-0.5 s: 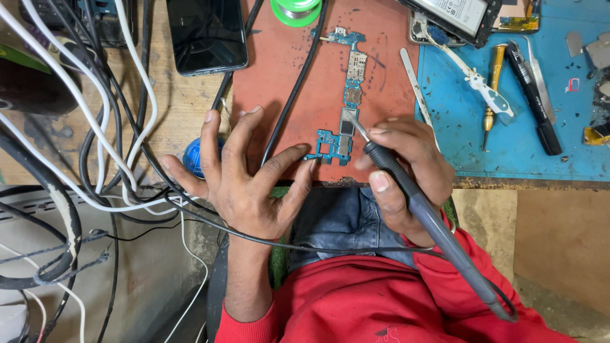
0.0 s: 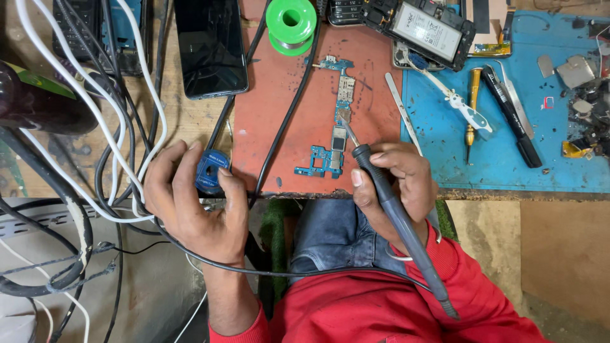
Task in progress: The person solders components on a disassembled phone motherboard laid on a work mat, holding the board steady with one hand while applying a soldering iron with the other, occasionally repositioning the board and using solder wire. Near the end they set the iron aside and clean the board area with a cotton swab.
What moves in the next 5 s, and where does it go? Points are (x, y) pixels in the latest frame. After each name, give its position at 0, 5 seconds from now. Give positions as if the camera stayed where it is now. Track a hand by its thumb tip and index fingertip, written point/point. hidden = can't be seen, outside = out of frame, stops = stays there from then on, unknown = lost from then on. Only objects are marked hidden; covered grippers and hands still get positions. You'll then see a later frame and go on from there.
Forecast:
small blue spool: (212, 171) (241, 126)
right hand: (357, 175)/(384, 159) (392, 184)/(407, 170)

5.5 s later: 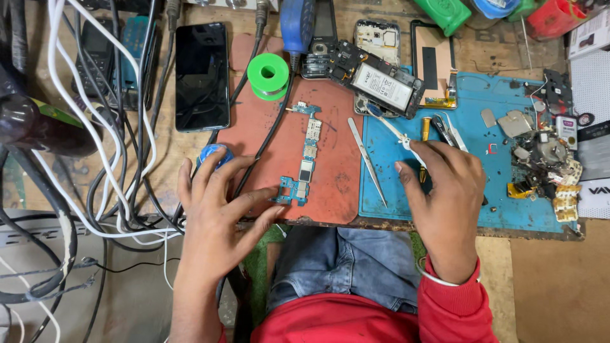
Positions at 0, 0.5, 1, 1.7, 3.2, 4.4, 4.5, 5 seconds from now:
white cleaning brush: (403, 139) (378, 155) (321, 194) (312, 198) (313, 181) (315, 186) (323, 167) (327, 158)
blue phone motherboard: (309, 157) (305, 156) (299, 155) (295, 148) (300, 143) stops
left hand: (276, 210)/(269, 193) (269, 206)/(265, 193) (265, 206)/(262, 195) (259, 201)/(255, 187) (282, 213)/(262, 177) (284, 213)/(264, 181) (284, 214)/(264, 182) (267, 203)/(264, 186)
right hand: (402, 168)/(415, 145) (399, 183)/(384, 158) (325, 205)/(322, 190) (320, 208)/(313, 192) (319, 189)/(313, 174) (320, 195)/(315, 181) (333, 172)/(329, 159) (333, 166)/(332, 151)

